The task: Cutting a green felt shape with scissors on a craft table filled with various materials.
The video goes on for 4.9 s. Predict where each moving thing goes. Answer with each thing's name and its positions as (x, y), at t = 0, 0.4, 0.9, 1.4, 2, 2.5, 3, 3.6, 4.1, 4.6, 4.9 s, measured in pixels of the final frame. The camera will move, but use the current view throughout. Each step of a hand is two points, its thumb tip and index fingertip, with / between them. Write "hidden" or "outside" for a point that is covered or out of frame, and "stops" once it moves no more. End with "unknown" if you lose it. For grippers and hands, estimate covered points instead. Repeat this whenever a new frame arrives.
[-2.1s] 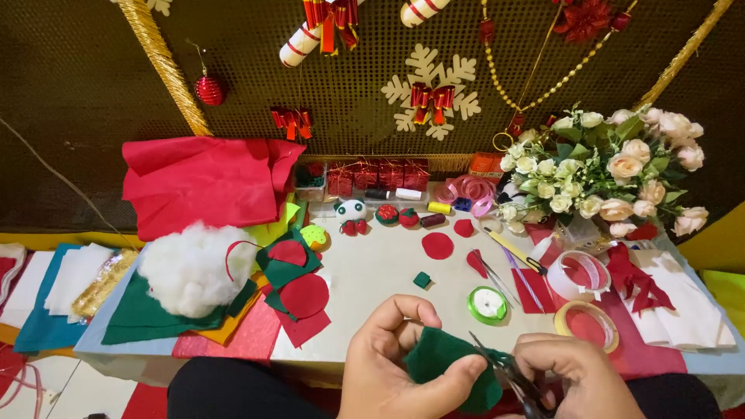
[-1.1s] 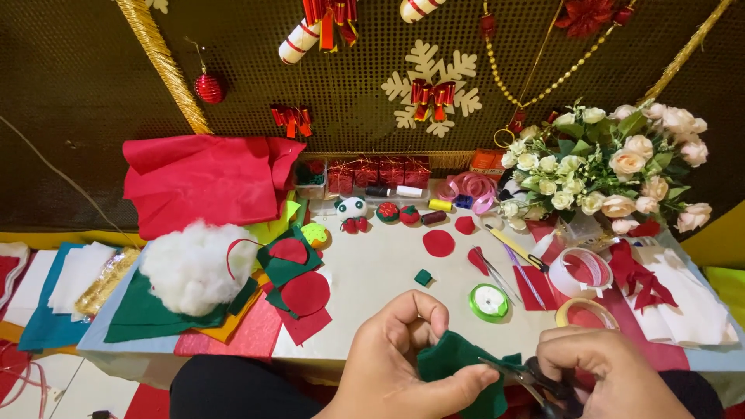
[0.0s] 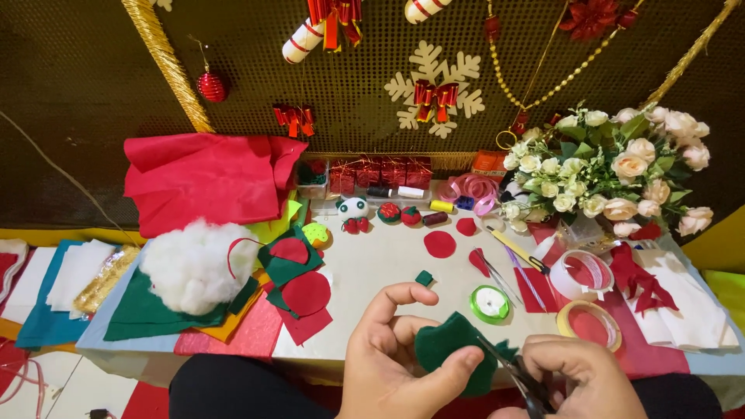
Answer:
dark green felt cutout: (454, 349) (459, 355) (461, 352) (462, 355) (458, 356) (462, 362) (463, 365) (470, 371) (471, 373) (458, 331) (439, 300)
black-handled scissors: (517, 374) (518, 377) (516, 373) (512, 369) (512, 370) (512, 373) (521, 375) (531, 379) (530, 378) (513, 342) (485, 314)
left hand: (476, 347)/(437, 304) (484, 357)/(449, 304) (483, 355)/(451, 304) (476, 338)/(444, 291) (473, 341)/(441, 295) (478, 348)/(447, 299) (479, 353)/(451, 302) (487, 362)/(462, 308) (491, 365)/(467, 313) (471, 319)/(454, 278) (452, 289)/(437, 257)
right hand: (486, 412)/(545, 396) (489, 408)/(553, 391) (480, 410)/(548, 392) (481, 406)/(523, 398) (483, 412)/(528, 400) (481, 415)/(536, 399) (492, 415)/(567, 391) (509, 410)/(581, 385) (509, 411)/(577, 378) (486, 380)/(546, 370) (459, 341)/(514, 335)

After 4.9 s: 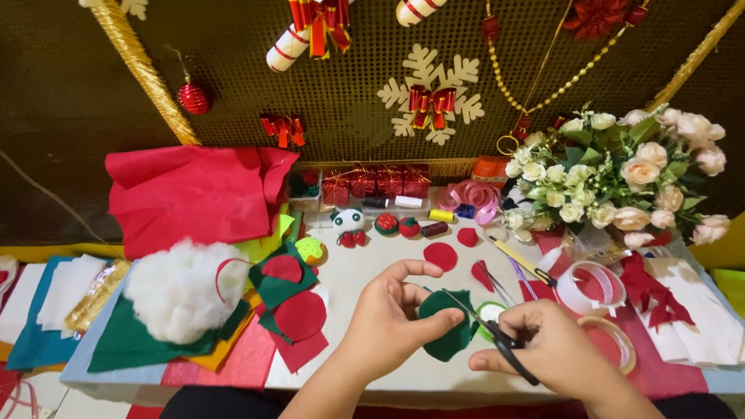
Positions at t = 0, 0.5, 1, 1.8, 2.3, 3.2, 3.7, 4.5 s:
dark green felt cutout: (446, 324) (420, 280) (420, 269) (428, 281) (431, 296) (423, 298) (424, 297) (456, 301)
black-handled scissors: (494, 333) (487, 291) (482, 264) (504, 275) (515, 279) (468, 310) (478, 316) (506, 252)
left hand: (460, 313)/(443, 275) (420, 270)/(411, 252) (416, 262)/(401, 242) (423, 275)/(406, 252) (443, 290)/(436, 287) (433, 286)/(427, 283) (437, 285)/(430, 284) (448, 317)/(445, 275)
right hand: (467, 362)/(525, 356) (447, 309)/(466, 275) (436, 286)/(468, 249) (456, 293)/(488, 256) (457, 303)/(493, 264) (445, 339)/(494, 319) (445, 329)/(478, 322) (473, 277)/(486, 245)

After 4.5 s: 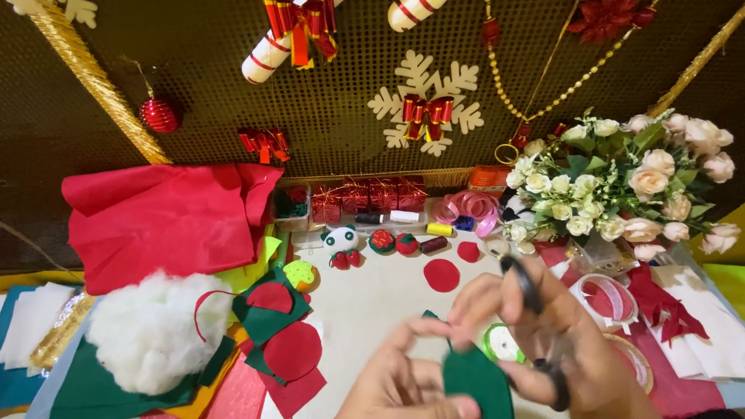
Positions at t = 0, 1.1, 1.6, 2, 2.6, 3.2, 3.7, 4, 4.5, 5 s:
dark green felt cutout: (477, 383) (403, 330) (408, 333) (408, 333) (410, 335) (411, 337) (411, 338) (412, 338) (413, 341) (413, 347)
black-handled scissors: (542, 333) (463, 366) (456, 374) (457, 374) (462, 375) (463, 376) (464, 375) (464, 375) (464, 378) (458, 383)
left hand: (467, 399)/(455, 332) (427, 353)/(402, 319) (434, 357)/(410, 320) (437, 357)/(410, 319) (436, 358)/(412, 322) (437, 362)/(415, 324) (438, 362)/(416, 324) (438, 362)/(414, 325) (443, 365)/(417, 325) (446, 367)/(418, 333)
right hand: (501, 364)/(515, 322) (461, 338)/(440, 336) (430, 357)/(416, 358) (434, 353)/(421, 367) (441, 374)/(449, 388) (442, 382)/(453, 392) (444, 379)/(466, 391) (433, 397)/(458, 395) (431, 393)/(448, 393) (409, 365)/(403, 366)

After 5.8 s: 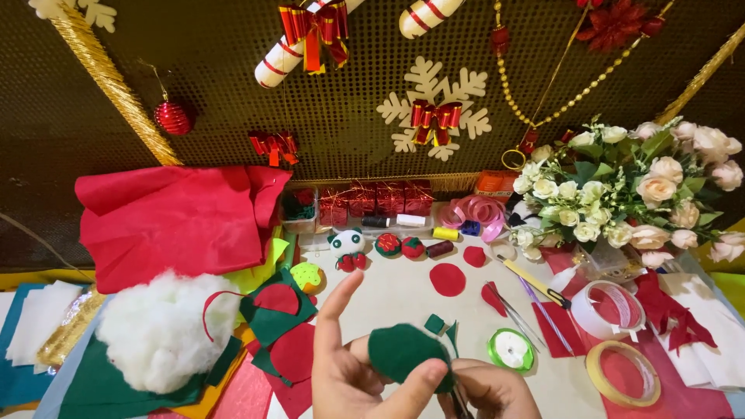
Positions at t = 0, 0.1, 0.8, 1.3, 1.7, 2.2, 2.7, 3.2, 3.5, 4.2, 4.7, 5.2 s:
dark green felt cutout: (410, 356) (409, 357) (413, 373) (414, 375) (418, 378) (419, 383) (417, 386) (411, 380) (418, 352) (413, 365) stops
black-handled scissors: (458, 398) (456, 398) (460, 397) (460, 393) (461, 388) (465, 386) (466, 389) (509, 383) (501, 372) (471, 386) (478, 393) (495, 389)
left hand: (449, 357)/(360, 274) (444, 352)/(369, 274) (446, 356)/(390, 299) (446, 361)/(401, 310) (449, 364)/(408, 312) (451, 368)/(416, 318) (452, 374)/(424, 328) (443, 371)/(426, 320) (442, 351)/(423, 307) (444, 372)/(411, 324) (451, 379)/(415, 327) (446, 368)/(412, 323)
right hand: (435, 378)/(441, 391) (436, 386)/(449, 409) (429, 386)/(432, 403) (430, 371)/(419, 394) (424, 381)/(408, 371) (451, 409)/outside (463, 410)/outside outside/(529, 408) (469, 412)/(515, 394) (494, 394)/(513, 395) (499, 392)/(522, 405) (471, 393)/(533, 412)

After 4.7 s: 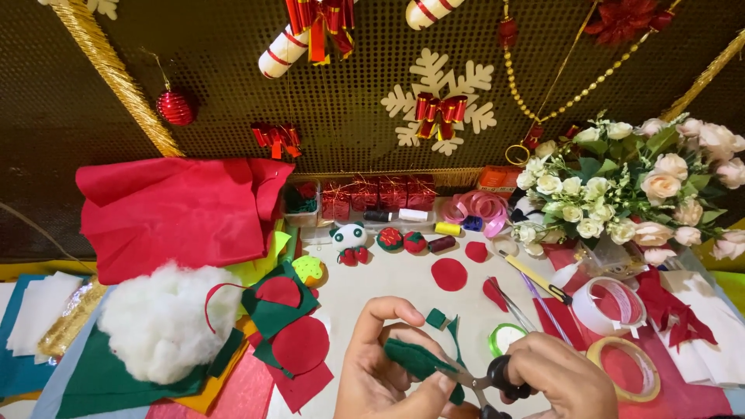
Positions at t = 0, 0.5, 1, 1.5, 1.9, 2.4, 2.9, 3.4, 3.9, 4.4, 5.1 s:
dark green felt cutout: (420, 363) (418, 359) (442, 361) (463, 368) (471, 359) (470, 348) (471, 327) (465, 345) (475, 363) (461, 363) (444, 374)
black-handled scissors: (481, 385) (498, 382) (537, 360) (563, 353) (576, 345) (570, 345) (561, 357) (556, 369) (576, 357) (577, 366) (481, 408)
left hand: (455, 371)/(419, 320) (450, 360)/(416, 316) (461, 346)/(428, 309) (462, 350)/(430, 300) (456, 351)/(417, 295) (459, 353)/(410, 292) (480, 405)/(444, 367) (470, 365)/(468, 343) (482, 372)/(421, 342) (474, 375)/(475, 350) (469, 389)/(461, 351)
right hand: (502, 384)/(524, 398) (474, 386)/(535, 405) (471, 391)/(502, 345) (487, 362)/(532, 325) (499, 354)/(544, 321) (492, 358)/(540, 324) (482, 353)/(530, 330) (478, 369)/(520, 348) (509, 361)/(534, 325) (494, 366)/(538, 341) (469, 417)/outside

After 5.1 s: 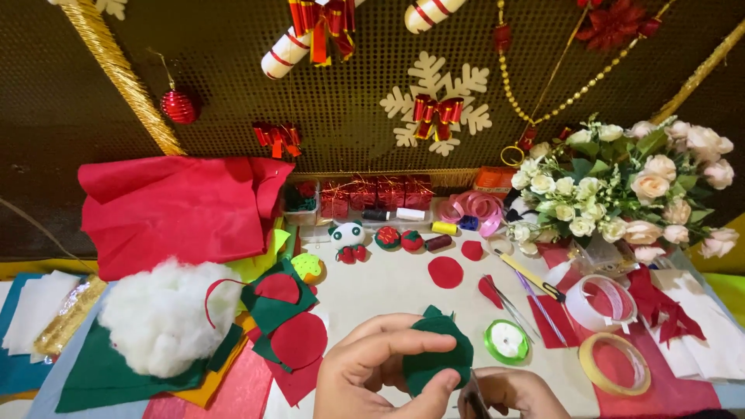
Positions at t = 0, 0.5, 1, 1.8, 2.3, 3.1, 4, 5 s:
dark green felt cutout: (438, 358) (439, 363) (439, 366) (437, 372) (442, 376) (441, 387) outside outside
black-handled scissors: (475, 399) (478, 396) (477, 396) (483, 403) (480, 405) outside outside outside
left hand: (461, 372)/(453, 336) (462, 380)/(458, 344) (462, 381)/(459, 347) (463, 387)/(459, 354) (468, 389)/(463, 357) (443, 400)/(470, 368) outside outside
right hand: (463, 407)/(460, 411) (476, 395)/(475, 402) outside outside outside outside outside outside

